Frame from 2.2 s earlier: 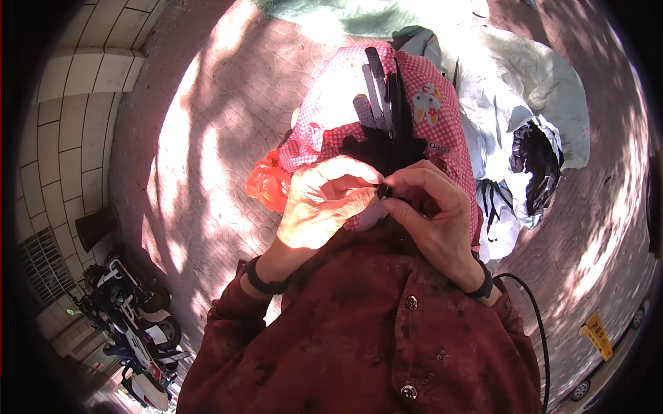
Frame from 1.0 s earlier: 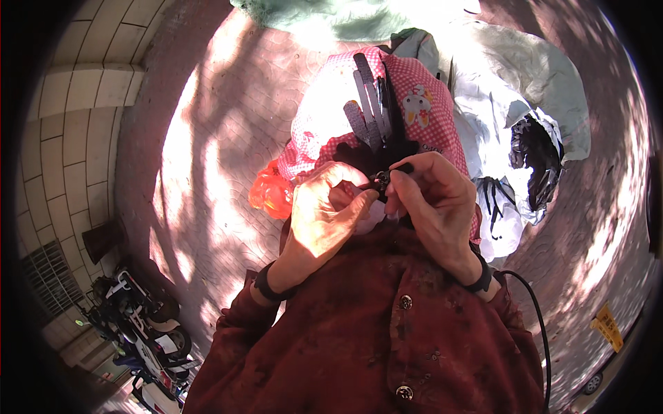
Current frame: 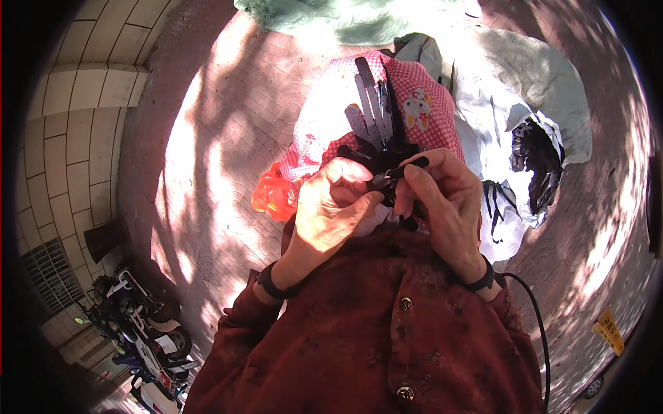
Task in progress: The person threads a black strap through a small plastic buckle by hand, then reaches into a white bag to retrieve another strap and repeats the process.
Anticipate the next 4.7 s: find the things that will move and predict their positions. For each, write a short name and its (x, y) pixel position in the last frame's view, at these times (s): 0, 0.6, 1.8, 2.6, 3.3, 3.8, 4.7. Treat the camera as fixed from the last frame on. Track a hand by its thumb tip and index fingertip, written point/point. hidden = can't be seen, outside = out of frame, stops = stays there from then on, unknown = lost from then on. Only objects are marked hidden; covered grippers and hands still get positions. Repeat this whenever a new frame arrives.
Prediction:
black strap with buckle: (388, 178) (385, 181) (376, 181) (373, 176) (374, 178) (375, 174) (373, 171)
left hand: (374, 197)/(366, 176) (374, 192)/(373, 187) (377, 194)/(373, 190) (370, 193)/(371, 161) (366, 186)/(371, 167) (368, 186)/(372, 166) (368, 180)/(371, 165)
right hand: (413, 169)/(407, 169) (401, 177)/(399, 176) (398, 171)/(401, 187) (401, 169)/(397, 181) (403, 163)/(399, 176) stops

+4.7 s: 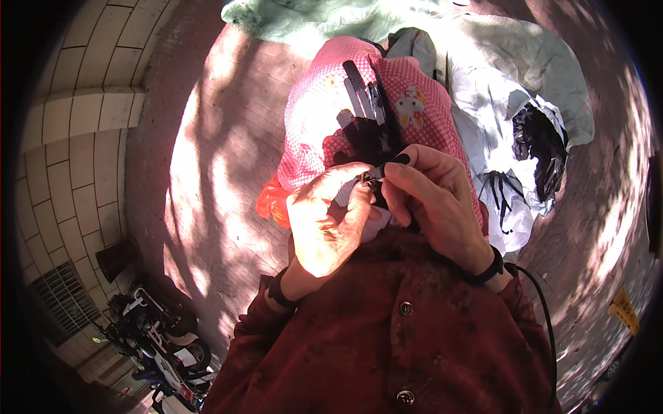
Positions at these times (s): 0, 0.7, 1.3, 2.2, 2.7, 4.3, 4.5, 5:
black strap with buckle: (369, 177) (371, 182) (370, 183) (363, 188) (361, 191) (363, 202) stops
left hand: (365, 186)/(367, 170) (365, 190)/(368, 183) (361, 189)/(362, 176) (359, 198)/(360, 190) (359, 204)/(359, 192) (358, 215)/(355, 201) (357, 213)/(357, 202) (359, 211)/(363, 192)
right hand: (395, 167)/(393, 179) (392, 177)/(397, 186) (385, 188)/(390, 184) (380, 191)/(385, 183) (375, 195)/(384, 190) (378, 215)/(383, 200) (376, 213)/(381, 198) (381, 207)/(380, 198)

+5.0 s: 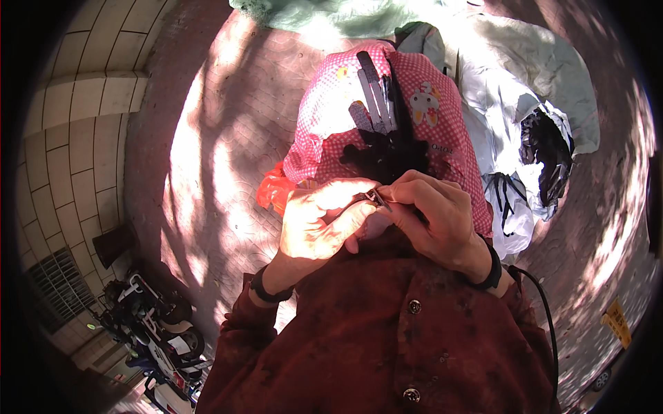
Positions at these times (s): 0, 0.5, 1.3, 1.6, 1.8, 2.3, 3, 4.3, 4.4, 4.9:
black strap with buckle: (374, 196) (377, 199) (380, 191) (379, 182) (381, 178) (383, 176) (383, 178) (373, 215) (374, 220) (379, 220)
left hand: (367, 207)/(372, 188) (364, 209)/(367, 193) (370, 205)/(375, 194) (375, 197)/(374, 181) (377, 195)/(374, 179) (379, 189)/(375, 171) (372, 183)/(373, 162) (364, 222)/(369, 196) (363, 223)/(370, 201) (363, 220)/(371, 201)
right hand: (390, 204)/(391, 195) (386, 210)/(389, 198) (393, 198)/(398, 189) (392, 190)/(397, 179) (393, 184)/(397, 172) (396, 185)/(397, 174) (390, 191)/(396, 174) (380, 213)/(374, 209) (380, 218)/(376, 215) (390, 223)/(389, 218)

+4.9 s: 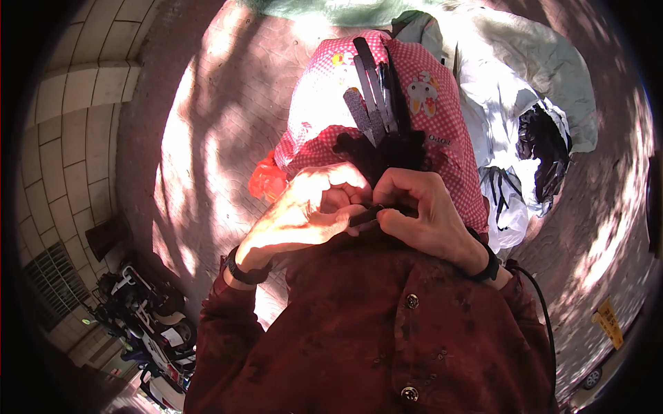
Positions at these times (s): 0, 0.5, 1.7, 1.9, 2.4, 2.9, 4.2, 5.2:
black strap with buckle: (373, 212) (374, 208) (376, 206) (375, 210) (379, 207) (380, 190) stops
left hand: (356, 213)/(365, 193) (355, 212)/(366, 204) (369, 203)/(365, 211) (370, 207)/(365, 213) (365, 209)/(368, 203) (355, 190)/(371, 179) (363, 187)/(369, 184) (365, 185)/(372, 184)
right hand: (384, 216)/(384, 210) (384, 216)/(379, 209) (379, 216)/(382, 209) (384, 217)/(384, 208) (384, 210)/(384, 205) (399, 189)/(393, 182) (401, 182)/(399, 180) (402, 183)/(400, 181)

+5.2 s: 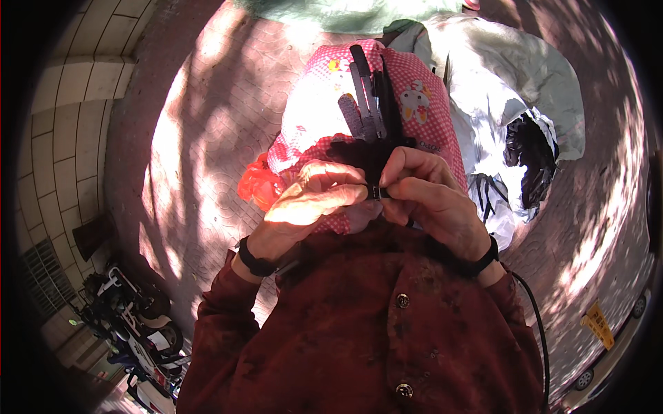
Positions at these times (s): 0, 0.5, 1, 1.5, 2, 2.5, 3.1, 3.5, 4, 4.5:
black strap with buckle: (376, 191) (375, 194) (370, 198) (367, 204) hidden hidden hidden hidden hidden hidden
left hand: (358, 189)/(364, 188) (364, 191)/(362, 199) (363, 198)/(364, 201) (359, 205)/(361, 210) (361, 204)/(363, 206) (355, 154)/(354, 162) (379, 100)/(376, 109) (368, 103)/(366, 112) (362, 108)/(358, 116) (362, 106)/(358, 114)
right hand: (394, 187)/(392, 184) (390, 191)/(387, 187) (380, 196)/(383, 186) (376, 211)/(377, 198) (364, 219)/(375, 202) (361, 222)/(360, 220) (351, 228)/(359, 228) (348, 223)/(357, 224) (350, 222)/(356, 226) (356, 207)/(363, 217)

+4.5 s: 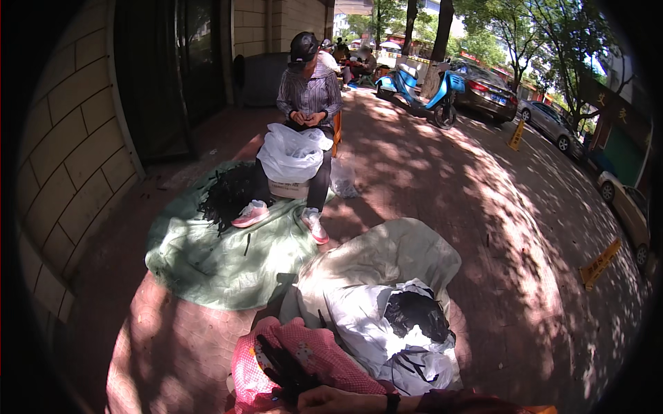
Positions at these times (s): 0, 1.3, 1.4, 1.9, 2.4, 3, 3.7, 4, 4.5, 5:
black strap with buckle: hidden hidden hidden (332, 380) (412, 351) (406, 355) (425, 369) (433, 375) stops
small bunch of black straps: (413, 362) (413, 362) (413, 362) (413, 362) (413, 362) (413, 362) (427, 371) (432, 375) (428, 387) (429, 385)
left hand: (278, 368)/(278, 372) (286, 368)/(286, 373) (288, 371)/(287, 376) (299, 407)/outside (289, 398)/(290, 412) (288, 399)/(292, 412) (288, 396)/(291, 407) (291, 395)/(293, 408) stops
right hand: outside outside outside (343, 378)/(343, 381) (415, 352)/(414, 354) (402, 364)/(408, 354) (403, 369)/(406, 361) (424, 376)/(431, 376) (424, 384)/(428, 381) (435, 368)/(436, 361)

